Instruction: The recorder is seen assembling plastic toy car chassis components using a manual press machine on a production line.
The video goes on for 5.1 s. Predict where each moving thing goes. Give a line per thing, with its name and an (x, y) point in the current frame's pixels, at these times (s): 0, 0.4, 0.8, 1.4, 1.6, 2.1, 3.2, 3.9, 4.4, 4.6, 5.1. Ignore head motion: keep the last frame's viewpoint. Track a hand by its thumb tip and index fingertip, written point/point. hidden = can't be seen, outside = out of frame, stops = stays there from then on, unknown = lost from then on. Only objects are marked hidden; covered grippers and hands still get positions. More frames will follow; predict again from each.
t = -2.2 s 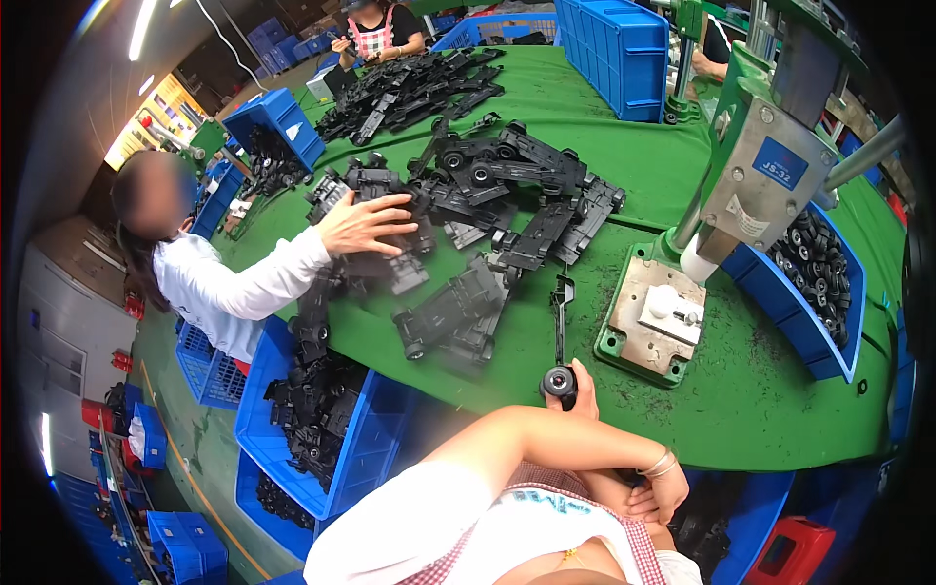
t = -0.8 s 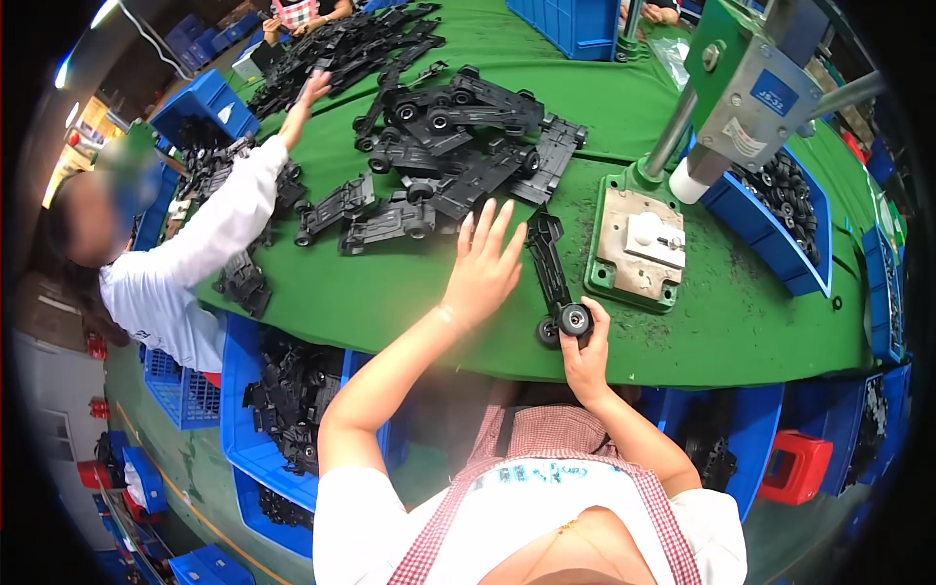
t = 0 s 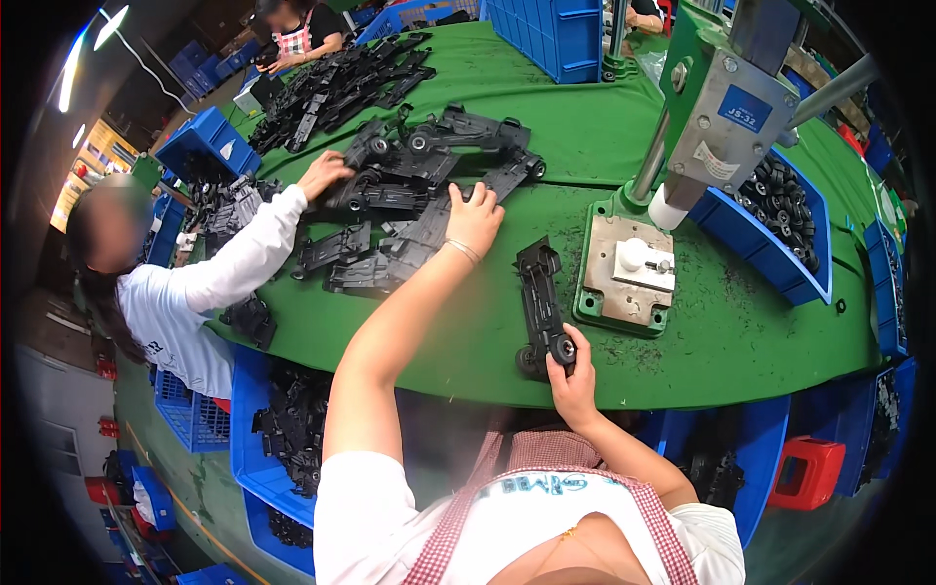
black toy car chassis with wheels: (497, 183) (485, 173) (460, 175) (479, 182) (498, 191) (474, 203) (428, 234) stops
thin metal axle rod: hidden hidden hidden hidden hidden hidden hidden (532, 138) (536, 147) (534, 149) (569, 191)
left hand: (495, 219)/(493, 210) (470, 213)/(473, 203) (436, 174)/(435, 173) (450, 201)/(434, 188) (466, 230)/(460, 216) (409, 173)/(418, 184) (495, 157)/(486, 158) (528, 160)/(530, 149) (533, 168)/(539, 155) (534, 170)/(539, 156) (566, 207)/(562, 203)
right hand: (551, 358)/(567, 327) (549, 357)/(567, 326) (546, 359)/(563, 326) (546, 358)/(564, 324) (545, 358)/(563, 325) (543, 360)/(559, 326) (540, 377)/(556, 343) (535, 369)/(550, 334) stops

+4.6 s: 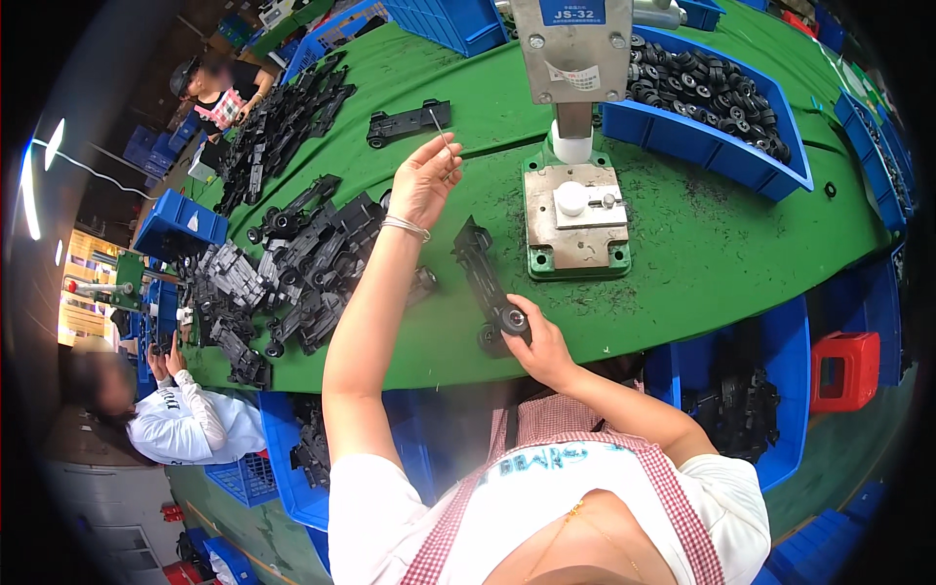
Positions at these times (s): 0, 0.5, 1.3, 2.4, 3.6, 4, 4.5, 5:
black toy car chassis with two wheels: (484, 282) (486, 288) (492, 298) stops
thin metal axle rod: (440, 132) (491, 158) (543, 211) (543, 195) (524, 191) (528, 193) (551, 205) (529, 209)
left hand: (445, 152)/(449, 136) (493, 174)/(489, 172) (539, 208)/(535, 205) (536, 196)/(531, 192) (509, 180)/(498, 191) (514, 180)/(506, 193) (538, 220)/(539, 220) (526, 215)/(516, 219)

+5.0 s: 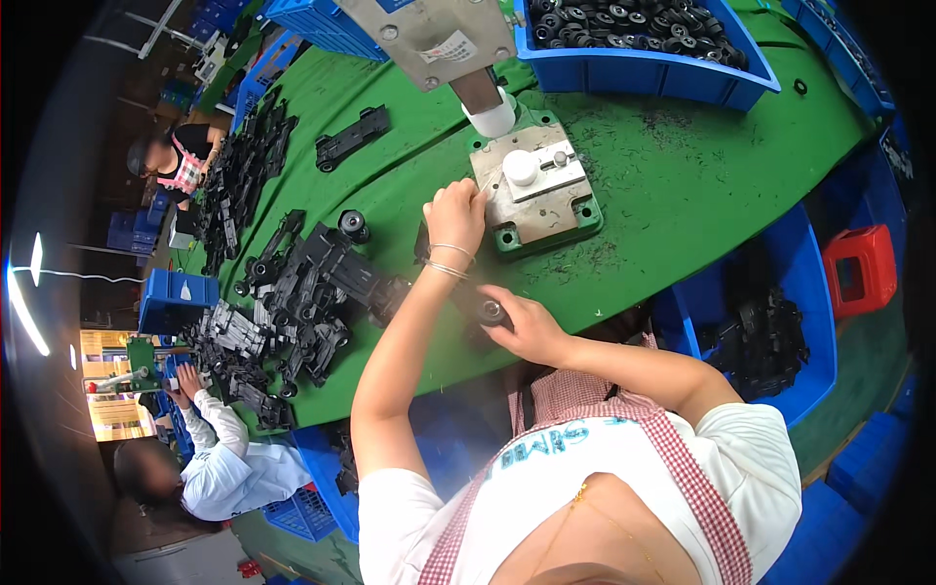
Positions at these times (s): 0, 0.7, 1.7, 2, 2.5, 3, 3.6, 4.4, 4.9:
black toy car chassis with two wheels: (469, 297) (466, 292) (467, 288) (465, 289) (465, 292) (465, 288) (454, 273) (459, 281) (460, 283)
thin metal axle rod: (486, 189) hidden hidden hidden (505, 201) (504, 189) (504, 176) (506, 193) (508, 204)
left hand: (483, 196)/(475, 202) (500, 189)/(496, 202) (497, 183)/(489, 191) (499, 189)/(490, 195) (496, 202)/(494, 217) (499, 180)/(494, 192) (505, 190)/(498, 199) (505, 183)/(498, 190) (499, 221)/(491, 228)

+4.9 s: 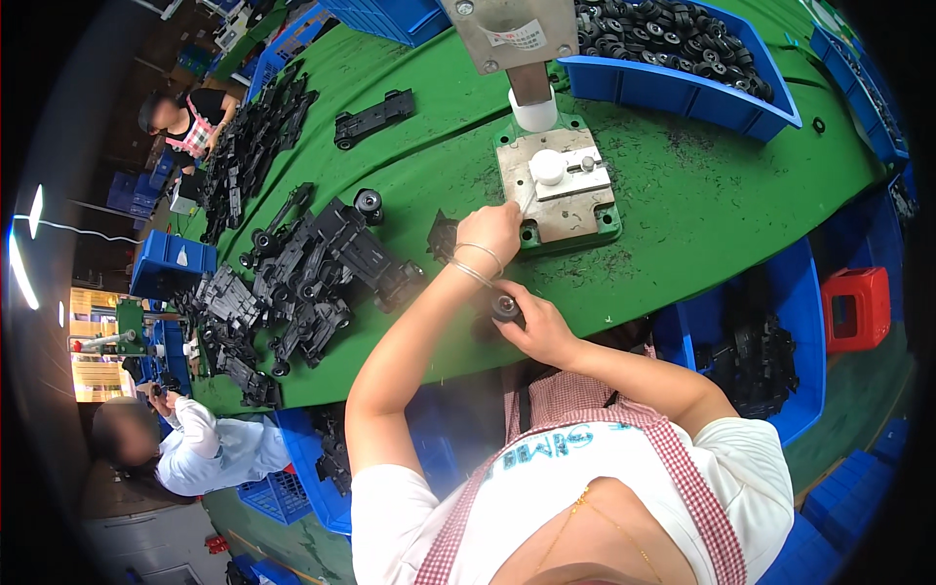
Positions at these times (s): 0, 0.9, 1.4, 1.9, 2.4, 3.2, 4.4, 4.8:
black toy car chassis with two wheels: (474, 275) (463, 265) (464, 265) (465, 264) (466, 264) (462, 275) (476, 294) (477, 293)
thin metal axle rod: (528, 202) (534, 208) (535, 204) (536, 208) (536, 200) hidden (540, 231) (531, 240)
left hand: (517, 218)/(508, 224) (542, 231)/(535, 238) (538, 225)/(525, 234) (548, 231)/(535, 239) (541, 215)/(531, 230) (549, 243)/(537, 262) (516, 251)/(504, 254) (515, 262)/(507, 265)
right hand: (501, 321)/(500, 282) (500, 323)/(503, 301) (500, 321)/(505, 291) (499, 325)/(502, 291) (502, 320)/(506, 283) (498, 328)/(499, 293) stops

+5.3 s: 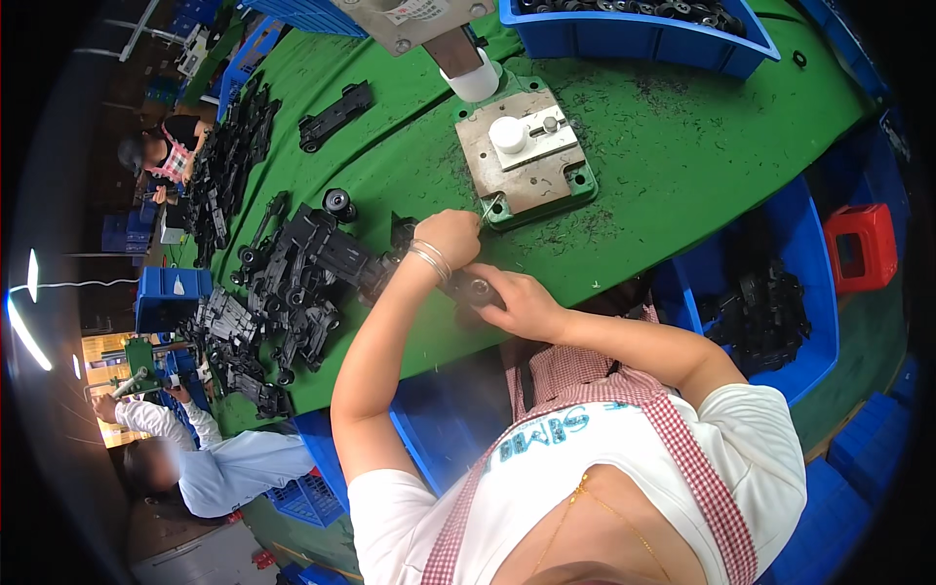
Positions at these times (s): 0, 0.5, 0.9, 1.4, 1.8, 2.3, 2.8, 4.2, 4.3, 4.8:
black toy car chassis with two wheels: (450, 278) (451, 282) (453, 284) (451, 291) (456, 297) (448, 269) stops
thin metal axle rod: (490, 208) (490, 214) (483, 215) (474, 208) (467, 203) (458, 196) (497, 203) (588, 223) (582, 226) hidden
left hand: (475, 234)/(472, 238) (477, 235)/(471, 237) (475, 235)/(464, 227) (458, 238)/(460, 240) (448, 240)/(447, 239) (445, 209)/(440, 209) (480, 215)/(495, 232) (608, 319)/(615, 310) stops
right hand: (481, 308)/(473, 269) (480, 305)/(474, 270) (481, 307)/(474, 269) (476, 312)/(470, 276) (466, 313)/(458, 281) (473, 294)/(471, 260) (505, 244)/(497, 224) (610, 214)/(612, 214) (604, 215)/(606, 213) (619, 151)/(625, 150)

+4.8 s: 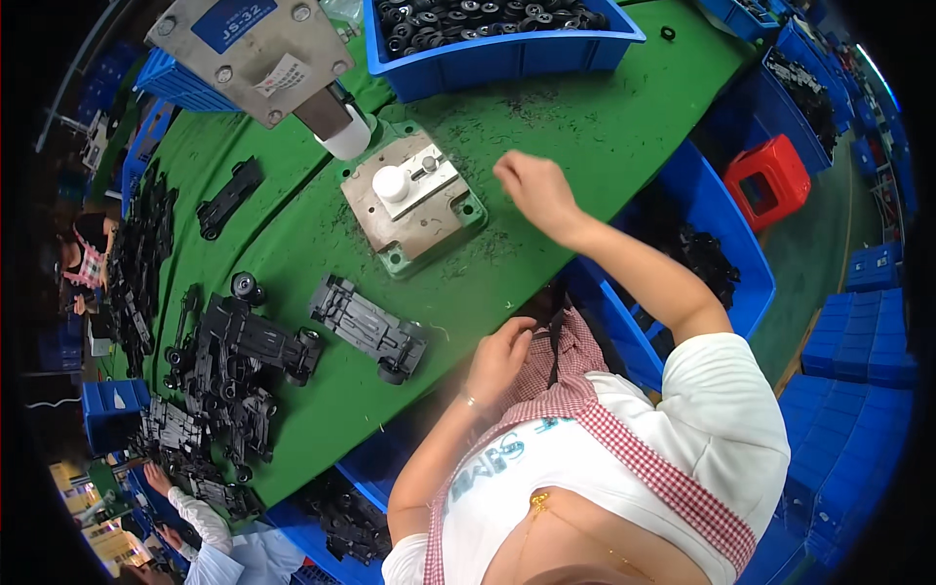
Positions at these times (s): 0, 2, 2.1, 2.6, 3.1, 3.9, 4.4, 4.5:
thin metal axle rod: hidden (495, 236) (492, 234) (497, 232) (501, 230) (557, 294) hidden hidden
right hand: (501, 172)/(508, 170) (519, 238)/(514, 241) (522, 233)/(516, 238) (515, 234)/(509, 226) (523, 236)/(514, 226) (574, 291)/(575, 293) (512, 301)/(515, 312) (505, 311)/(509, 324)

